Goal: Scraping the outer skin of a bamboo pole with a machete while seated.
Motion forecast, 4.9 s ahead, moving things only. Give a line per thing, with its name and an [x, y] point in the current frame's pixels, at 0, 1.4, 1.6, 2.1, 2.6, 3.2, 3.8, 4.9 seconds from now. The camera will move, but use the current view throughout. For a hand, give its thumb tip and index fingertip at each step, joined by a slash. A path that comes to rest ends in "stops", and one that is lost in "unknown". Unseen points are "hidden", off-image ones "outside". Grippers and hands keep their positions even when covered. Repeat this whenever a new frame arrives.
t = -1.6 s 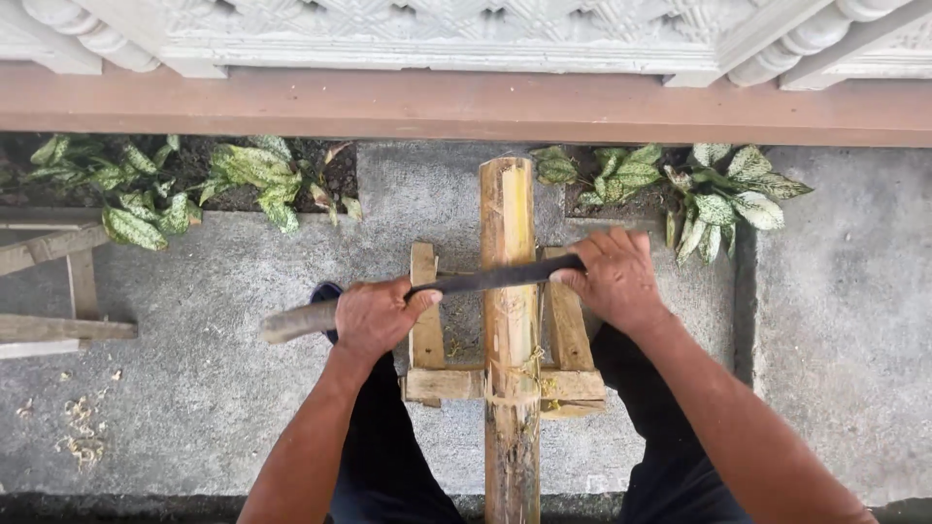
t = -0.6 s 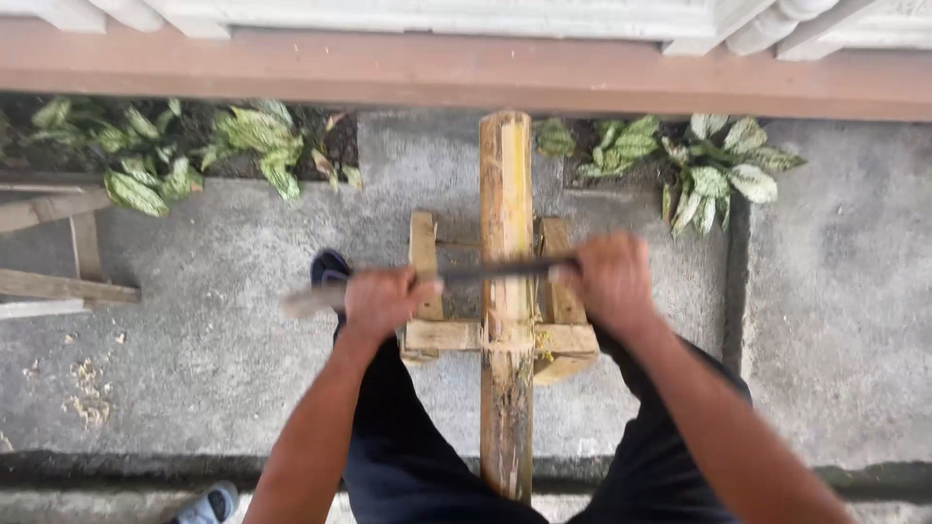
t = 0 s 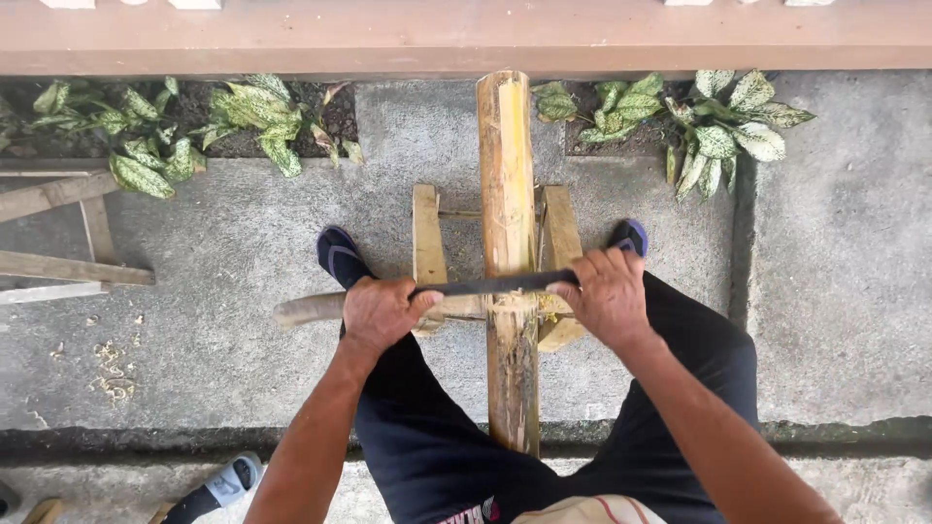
machete with wooden handle: [451, 288] [461, 189] [456, 304] [457, 111] [447, 227] [448, 238] [445, 108] [452, 278]
left hand: [442, 299]/[406, 304] [460, 193]/[421, 207] [458, 312]/[415, 325] [462, 115]/[422, 134] [461, 227]/[413, 252] [451, 244]/[410, 265] [443, 118]/[402, 145] [447, 288]/[410, 298]
right hand: [549, 287]/[574, 268] [561, 176]/[579, 168] [564, 303]/[585, 282] [567, 109]/[585, 94] [566, 232]/[577, 220] [557, 234]/[573, 214] [557, 96]/[572, 81] [550, 267]/[571, 247]

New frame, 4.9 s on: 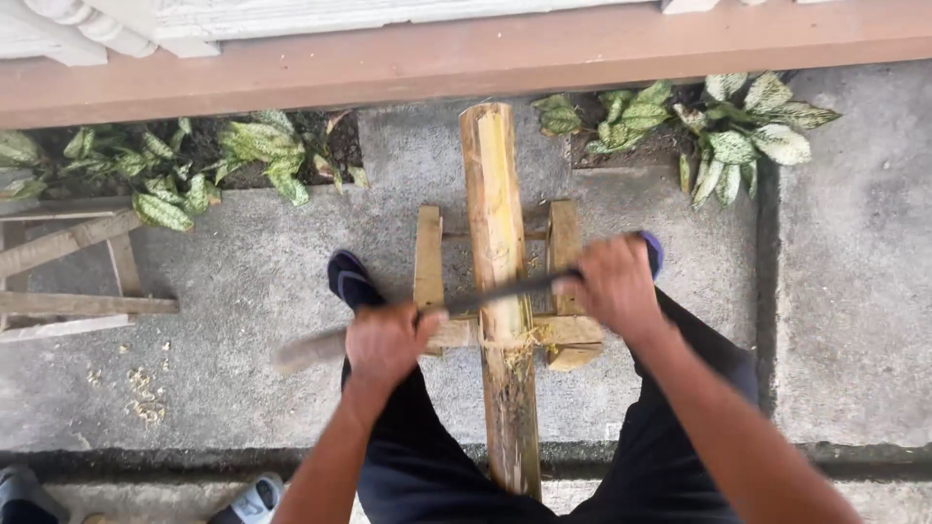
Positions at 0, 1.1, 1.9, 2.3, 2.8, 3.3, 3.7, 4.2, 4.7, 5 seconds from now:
machete with wooden handle: [451, 306] [436, 118] [445, 173] [453, 283] [437, 145] [455, 261] [451, 267] [435, 234] [455, 279] [458, 346]
left hand: [446, 317]/[413, 327] [443, 126]/[397, 141] [450, 183]/[410, 200] [457, 285]/[416, 309] [441, 154]/[399, 174] [462, 268]/[420, 294] [454, 278]/[413, 299] [435, 242]/[397, 263] [454, 295]/[415, 311] [463, 355]/[424, 366]
right hand: [553, 289]/[576, 265] [551, 111]/[577, 80] [560, 163]/[577, 153] [561, 267]/[578, 247] [544, 135]/[572, 133] [558, 246]/[576, 229] [553, 251]/[572, 234] [539, 217]/[559, 200] [556, 266]/[573, 250] [565, 326]/[582, 302]

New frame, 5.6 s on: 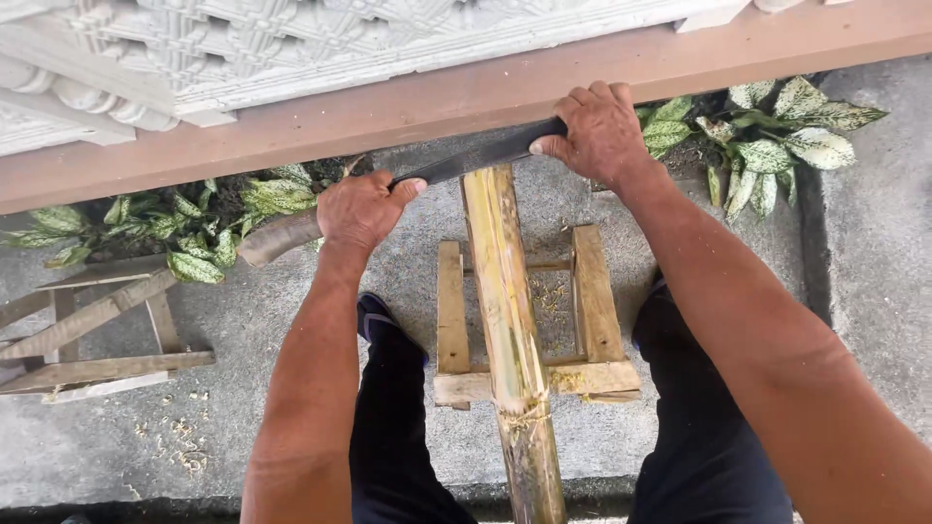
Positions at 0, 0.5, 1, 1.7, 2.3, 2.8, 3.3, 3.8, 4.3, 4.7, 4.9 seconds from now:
machete with wooden handle: [428, 173] [440, 283] [423, 214] [430, 227] [439, 295] [449, 308] [430, 197] [436, 211] [445, 219] [437, 228] [432, 232]
left hand: [425, 185]/[393, 198] [436, 295]/[404, 312] [416, 225]/[385, 250] [423, 239]/[395, 259] [428, 306]/[400, 324] [439, 319]/[411, 336] [426, 210]/[394, 234] [431, 220]/[398, 233] [438, 230]/[407, 242] [430, 242]/[397, 263] [428, 235]/[392, 248]
right hand: [535, 152]/[563, 126] [537, 261]/[570, 238] [515, 187]/[544, 167] [527, 202]/[550, 178] [529, 275]/[557, 255] [545, 287]/[572, 265] [528, 175]/[554, 148] [533, 186]/[554, 156] [545, 199]/[565, 173] [537, 210]/[558, 193] [529, 203]/[550, 182]

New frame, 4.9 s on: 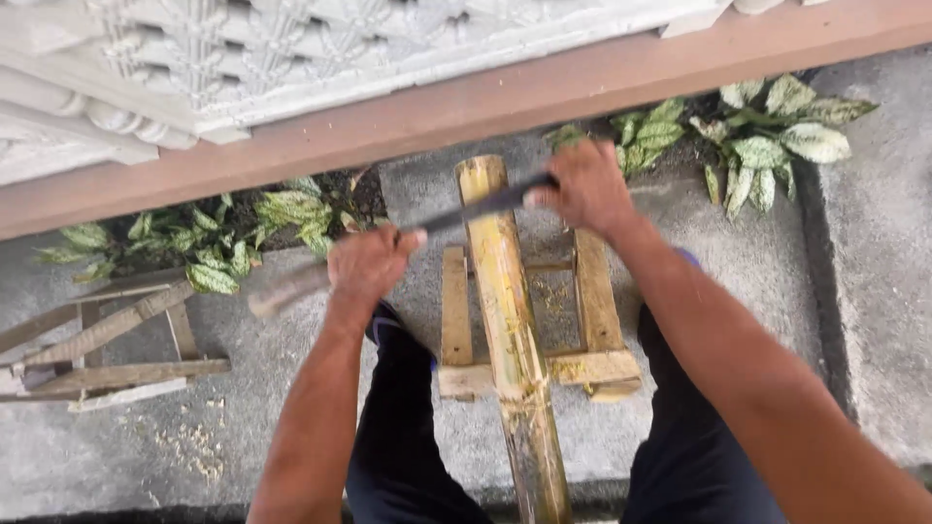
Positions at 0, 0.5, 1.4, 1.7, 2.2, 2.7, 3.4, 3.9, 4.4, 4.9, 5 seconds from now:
machete with wooden handle: [431, 226] [435, 239] [460, 324] [440, 188] [457, 271] [468, 292] [477, 324] [483, 333] [474, 286] [477, 324] [485, 359]
left hand: [427, 228]/[393, 243] [432, 250]/[401, 277] [453, 323]/[424, 340] [427, 208]/[403, 233] [448, 280]/[419, 305] [469, 306]/[438, 325] [478, 342]/[443, 357] [480, 344]/[450, 352] [466, 295]/[438, 310] [476, 328]/[445, 331] [483, 375]/[452, 379]
right hand: [522, 194]/[543, 174] [532, 215]/[555, 193] [560, 307]/[582, 277] [528, 157]/[548, 124] [550, 247]/[575, 226] [566, 271]/[587, 256] [579, 309]/[597, 282] [582, 313]/[602, 287] [570, 261]/[598, 238] [583, 306]/[606, 277] [592, 350]/[617, 330]

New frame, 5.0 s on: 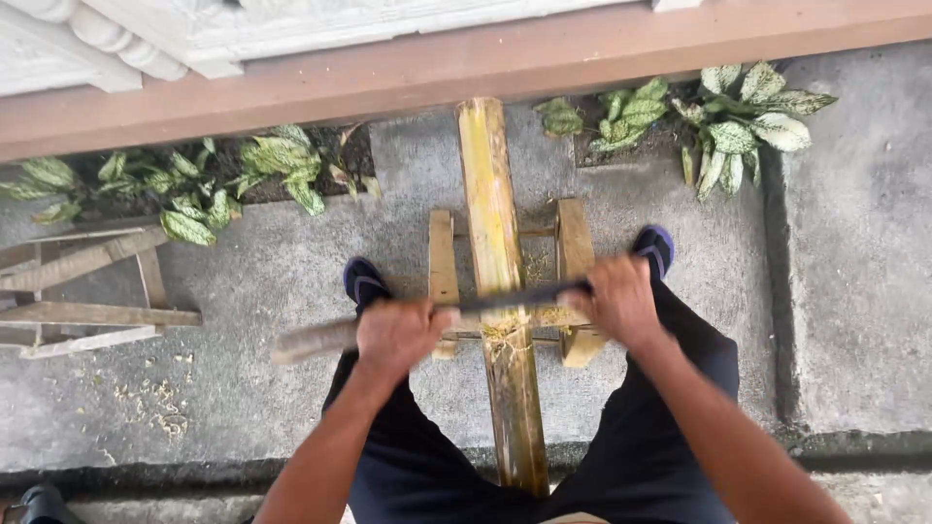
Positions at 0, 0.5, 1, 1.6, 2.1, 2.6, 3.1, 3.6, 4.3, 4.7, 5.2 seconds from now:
machete with wooden handle: [457, 307] [453, 262] [452, 272] [451, 303] [453, 304] [455, 292] [461, 331] [458, 321] [435, 274] [451, 292] [447, 163]
left hand: [456, 317]/[424, 326] [440, 271]/[416, 288] [443, 280]/[418, 292] [442, 314]/[412, 323] [443, 312]/[416, 328] [454, 297]/[424, 311] [456, 338]/[427, 339] [452, 328]/[424, 333] [427, 284]/[403, 289] [448, 294]/[417, 306] [435, 180]/[400, 192]
right hand: [559, 302]/[582, 287] [546, 241]/[572, 221] [541, 256]/[575, 244] [545, 292]/[574, 271] [548, 294]/[573, 268] [560, 285]/[586, 263] [563, 323]/[587, 299] [564, 317]/[582, 291] [519, 259]/[545, 236] [547, 278]/[570, 256] [540, 152]/[562, 125]

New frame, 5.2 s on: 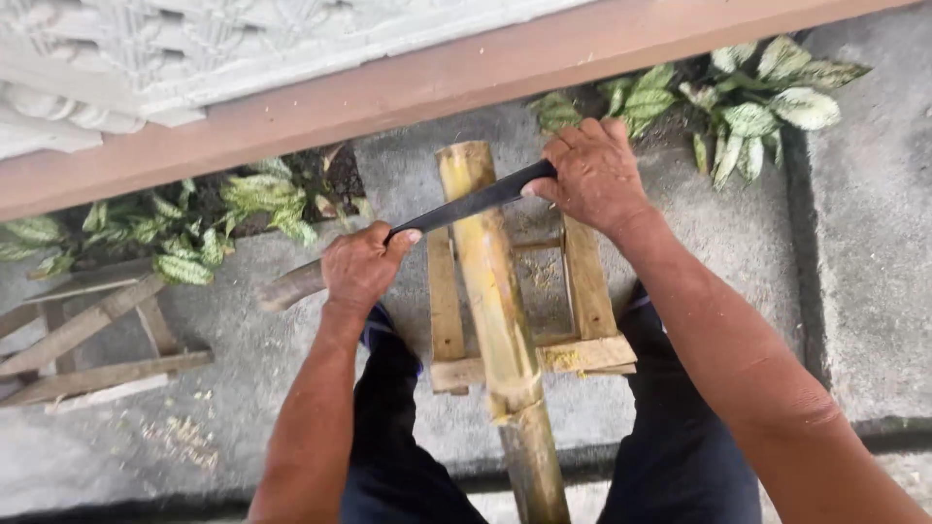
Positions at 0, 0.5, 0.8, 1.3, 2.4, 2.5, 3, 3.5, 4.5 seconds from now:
machete with wooden handle: [428, 220] [439, 250] [462, 372] [451, 341] [474, 293] [474, 299] [472, 316] [474, 337] [426, 170]
bamboo pole: [507, 354] [507, 354] [507, 354] [507, 354] [520, 348] [521, 353] [525, 347] stops
left hand: [418, 238]/[383, 250] [432, 259]/[401, 270] [452, 382]/[428, 391] [450, 358]/[427, 360] [462, 317]/[446, 333] [464, 318]/[448, 333] [467, 337]/[452, 355] [470, 347]/[449, 350] [422, 179]/[397, 196]
right hand: [527, 198]/[549, 165] [536, 228]/[557, 198] [559, 358]/[577, 338] [552, 320]/[574, 290] [499, 366]/[532, 317] [502, 366]/[521, 324] [508, 375]/[527, 326] [532, 341]/[548, 326] [509, 139]/[542, 92]

